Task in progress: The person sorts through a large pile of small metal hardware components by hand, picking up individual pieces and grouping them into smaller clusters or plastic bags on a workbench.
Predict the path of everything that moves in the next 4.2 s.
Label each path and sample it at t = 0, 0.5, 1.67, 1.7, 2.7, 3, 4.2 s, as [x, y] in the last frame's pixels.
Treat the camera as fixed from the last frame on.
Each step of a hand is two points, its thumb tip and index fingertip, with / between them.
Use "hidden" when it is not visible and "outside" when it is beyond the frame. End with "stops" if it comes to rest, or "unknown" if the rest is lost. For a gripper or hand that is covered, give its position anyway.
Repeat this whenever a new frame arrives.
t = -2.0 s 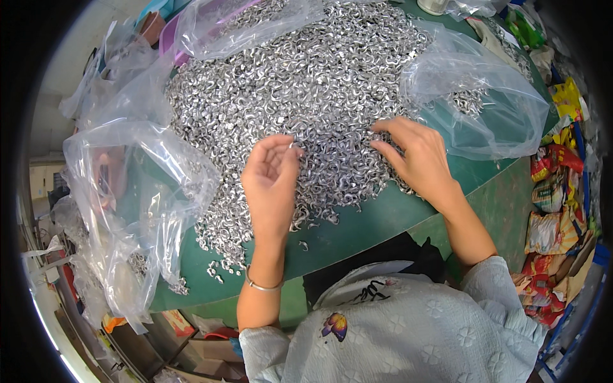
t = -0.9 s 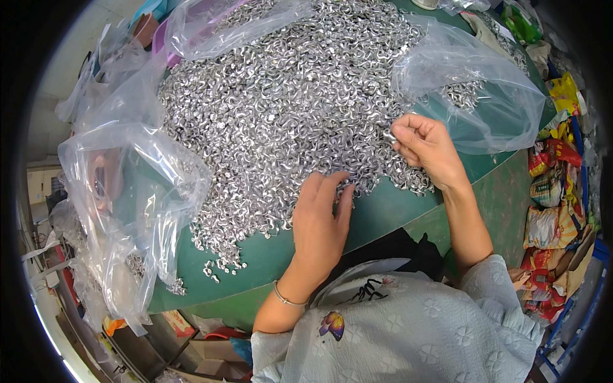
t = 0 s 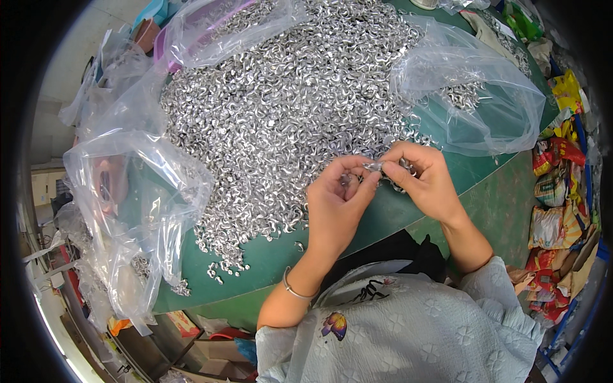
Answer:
handful of small silver metal parts: [347, 179] [355, 195] [347, 218] [347, 218] hidden hidden [304, 208]
handful of curved silver metal hooks: [407, 168] [414, 185] [418, 211] [418, 211] [415, 193] [421, 176] [402, 157]
small silver metal clasp: [374, 167] [377, 184] [374, 208] [374, 209] hidden hidden hidden
left hand: [375, 178]/[370, 162] [384, 195]/[375, 178] [373, 215]/[372, 206] [373, 216]/[372, 207] [362, 231]/[353, 216] [352, 227]/[341, 218] [322, 189]/[318, 191]
right hand: [384, 167]/[384, 168] [389, 184]/[389, 188] [385, 207]/[386, 206] [385, 208]/[387, 207] [423, 175]/[413, 181] [395, 174]/[391, 168] [388, 144]/[379, 145]

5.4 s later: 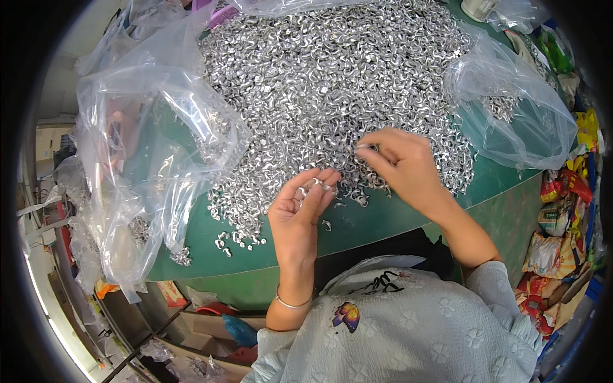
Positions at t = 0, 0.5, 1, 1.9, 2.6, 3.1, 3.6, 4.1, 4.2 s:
handful of curved silver metal hooks: [377, 149] [383, 152] hidden hidden hidden [418, 136] [427, 138] [435, 141] [436, 142]
left hand: [318, 186]/[316, 168] [284, 170]/[299, 164] [317, 179]/[322, 165] [297, 181]/[309, 189] [309, 150]/[305, 142] [305, 168]/[299, 155] [316, 177]/[311, 164] [347, 172]/[342, 158] [347, 171]/[342, 159]
right hand: [367, 148]/[371, 151] [360, 153]/[364, 143] [349, 158]/[359, 150] [338, 151]/[344, 145] [404, 117]/[395, 129] [390, 133]/[390, 129] [427, 118]/[429, 114] [434, 123]/[423, 121] [432, 123]/[420, 118]

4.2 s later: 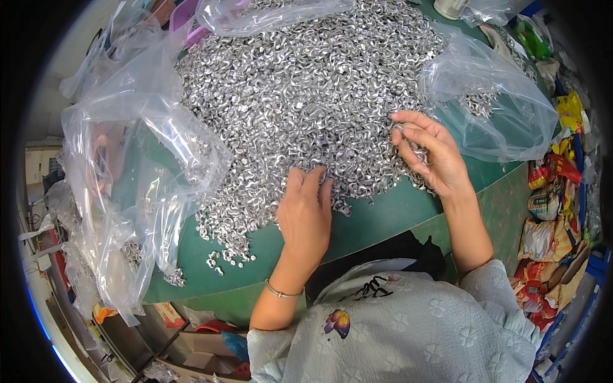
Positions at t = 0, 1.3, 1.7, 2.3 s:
handful of small silver metal parts: hidden [336, 221] [347, 224] [350, 229]
handful of curved silver metal hooks: [414, 146] [435, 140] hidden hidden
left hand: [328, 183]/[322, 171] [333, 205]/[351, 197] [353, 212]/[363, 192] [350, 205]/[368, 195]
right hand: [408, 128]/[396, 124] [416, 132]/[409, 136] [390, 137]/[392, 132] [377, 165]/[381, 159]

